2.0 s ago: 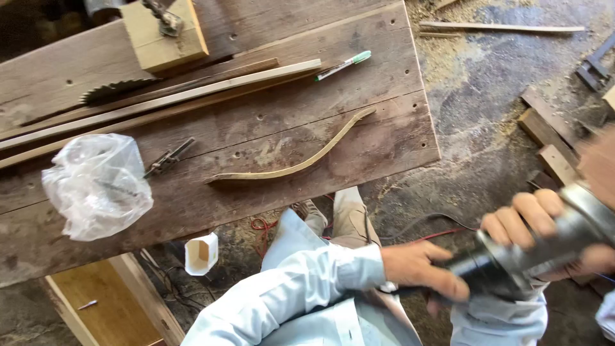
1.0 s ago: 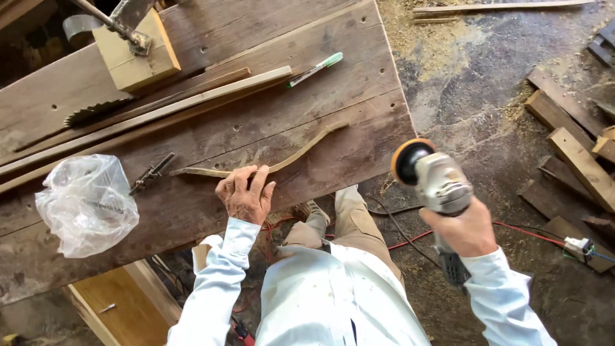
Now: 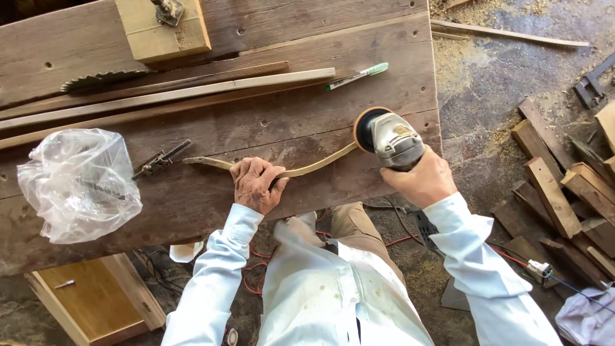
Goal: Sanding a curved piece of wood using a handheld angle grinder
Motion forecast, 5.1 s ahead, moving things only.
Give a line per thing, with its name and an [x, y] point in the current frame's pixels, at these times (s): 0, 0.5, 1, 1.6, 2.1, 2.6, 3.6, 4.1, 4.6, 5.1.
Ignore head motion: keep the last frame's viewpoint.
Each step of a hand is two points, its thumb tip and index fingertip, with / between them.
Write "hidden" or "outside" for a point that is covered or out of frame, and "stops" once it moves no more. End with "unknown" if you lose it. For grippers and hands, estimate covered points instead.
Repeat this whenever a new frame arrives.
angle grinder with orange sanding disc: [401, 154] [407, 156] [347, 175] [400, 158] [341, 176] [342, 174] [481, 218] [402, 210] [405, 181] [414, 170]
curved wooden strip: [290, 173] [290, 173] [288, 173] [291, 172] [284, 172] [282, 171] [306, 169] [303, 184] [305, 183] [307, 182]
left hand: [289, 178]/[283, 172] [288, 178]/[282, 173] [287, 177]/[279, 172] [289, 177]/[279, 172] [276, 179]/[270, 178] [273, 178]/[268, 179] [285, 176]/[292, 169] [291, 192]/[281, 175] stops
right hand: [376, 172]/[404, 157] [381, 172]/[406, 161] [335, 195]/[367, 179] [378, 176]/[407, 163] [328, 195]/[361, 179] [328, 195]/[363, 182] [456, 222]/[473, 214] [387, 227]/[411, 215] [388, 200]/[419, 192] [390, 186]/[414, 174]

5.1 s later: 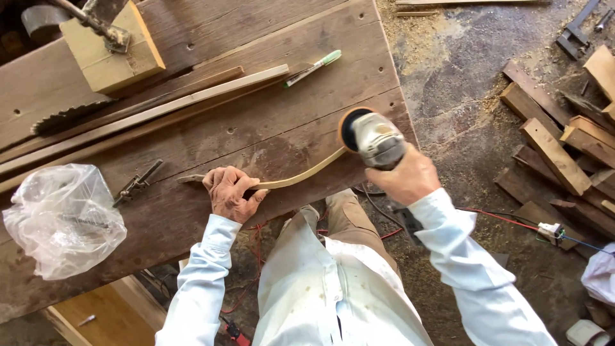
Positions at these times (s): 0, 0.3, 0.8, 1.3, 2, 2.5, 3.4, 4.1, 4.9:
angle grinder with orange sanding disc: [383, 152] [391, 150] [368, 159] [311, 195] [385, 162] [327, 187] [346, 180] [390, 161] [371, 158]
right hand: [362, 171]/[386, 155] [369, 167]/[393, 155] [349, 177]/[377, 163] [304, 222]/[332, 201] [362, 183]/[389, 167] [315, 210]/[345, 192] [333, 204]/[364, 188] [368, 180]/[397, 166] [349, 178]/[373, 164]

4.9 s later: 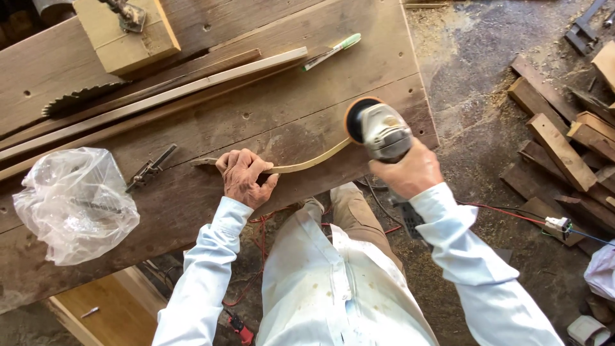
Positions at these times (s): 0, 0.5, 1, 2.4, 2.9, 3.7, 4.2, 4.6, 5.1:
angle grinder with orange sanding disc: [390, 144] [342, 174] [392, 150] [452, 186] [363, 169] [372, 166] [365, 172] [401, 144] [388, 150]
curved wooden strip: [294, 167] [292, 168] [296, 167] [314, 168] [310, 170] [305, 171] stops
left hand: [278, 175]/[269, 169] [278, 174]/[269, 168] [278, 174]/[269, 168] [295, 181]/[287, 167] [270, 179]/[259, 172] stops
right hand: [367, 165]/[391, 151] [334, 199]/[363, 180] [376, 173]/[406, 158] [428, 200]/[449, 184] [354, 193]/[384, 173] [357, 186]/[389, 171] [349, 192]/[382, 177] [378, 166]/[407, 150] [372, 170]/[397, 156]

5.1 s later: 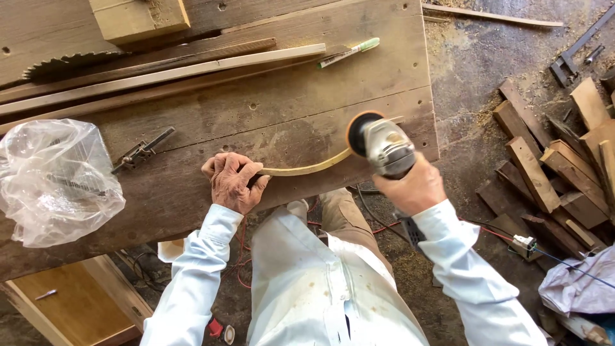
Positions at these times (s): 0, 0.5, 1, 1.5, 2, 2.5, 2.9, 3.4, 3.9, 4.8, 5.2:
angle grinder with orange sanding disc: [393, 160] [334, 192] [366, 177] [343, 187] [346, 186] [402, 157] [413, 152] [376, 171] [415, 154] [482, 216] [476, 211]
curved wooden strip: [307, 170] [302, 171] [305, 169] [300, 171] [302, 170] [306, 169] [305, 169] [304, 169] [308, 169] [314, 144] [312, 151]
left hand: [270, 174]/[260, 170] [268, 173]/[259, 169] [266, 172]/[262, 169] [266, 172]/[261, 169] [264, 173]/[261, 170] [265, 172]/[261, 169] [264, 172]/[261, 169] [266, 172]/[262, 168] [267, 174]/[262, 168] [252, 166]/[252, 162] [254, 172]/[256, 165]
right hand: [375, 178]/[400, 166] [325, 217]/[354, 199] [351, 195]/[382, 186] [327, 207]/[359, 194] [331, 206]/[361, 194] [382, 173]/[407, 164] [388, 166]/[411, 156] [358, 187]/[388, 179] [390, 171]/[414, 159] [462, 218]/[468, 216] [455, 212]/[463, 207]

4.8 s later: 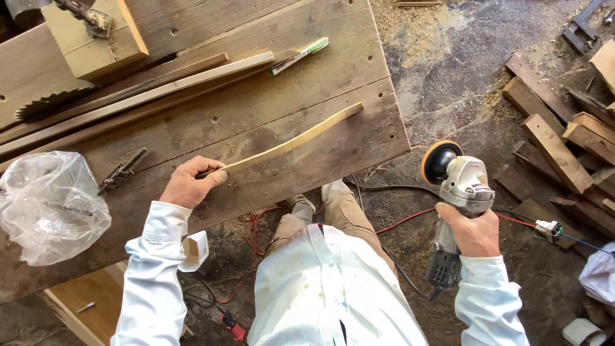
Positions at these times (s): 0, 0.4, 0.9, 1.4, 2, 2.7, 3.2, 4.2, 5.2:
angle grinder with orange sanding disc: [461, 204] [453, 198] [344, 185] [348, 165] [379, 145] [393, 137] [390, 137] [388, 171] [404, 162]
curved wooden strip: [284, 147] [283, 154] [284, 173] [281, 174] [282, 172] [285, 172] [280, 174] [282, 177] [285, 176]
left hand: [224, 175]/[225, 171] [228, 180]/[228, 173] [244, 186]/[240, 178] [241, 184]/[238, 180] [238, 184]/[237, 180] [240, 183]/[238, 180] [236, 181]/[238, 182] [243, 185]/[238, 179] [244, 185]/[238, 178]
right hand: [440, 208]/[449, 204] [431, 201]/[441, 196] [332, 206]/[357, 185] [334, 185]/[362, 170] [358, 167]/[385, 152] [368, 152]/[391, 145] [364, 158]/[386, 145] [367, 187]/[396, 174] [383, 180]/[410, 167]

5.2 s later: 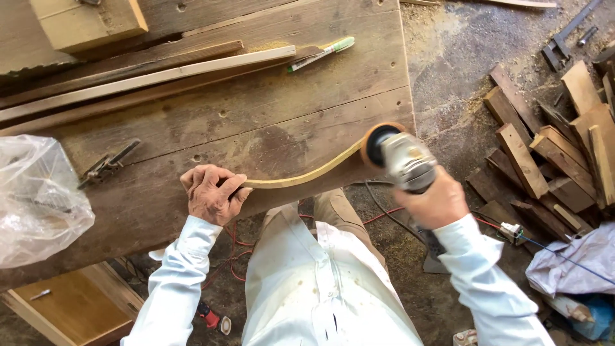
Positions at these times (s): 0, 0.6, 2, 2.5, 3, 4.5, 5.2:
angle grinder with orange sanding disc: [413, 173] [472, 212] [352, 176] [393, 172] [339, 174] [397, 197] [398, 178]
curved wooden strip: [294, 181] [261, 175] [302, 150] [305, 148] [298, 150] [313, 150] [305, 152]
left hand: [251, 188]/[244, 180] [315, 184]/[316, 191] [251, 188]/[243, 182] [252, 185]/[243, 184] [249, 184]/[243, 183] [256, 185]/[246, 185] [255, 185]/[246, 184]
right hand: [392, 190]/[417, 178] [452, 215]/[464, 208] [337, 197]/[366, 184] [370, 183]/[396, 177] [323, 193]/[353, 183] [379, 211]/[405, 203] [371, 186]/[398, 178]

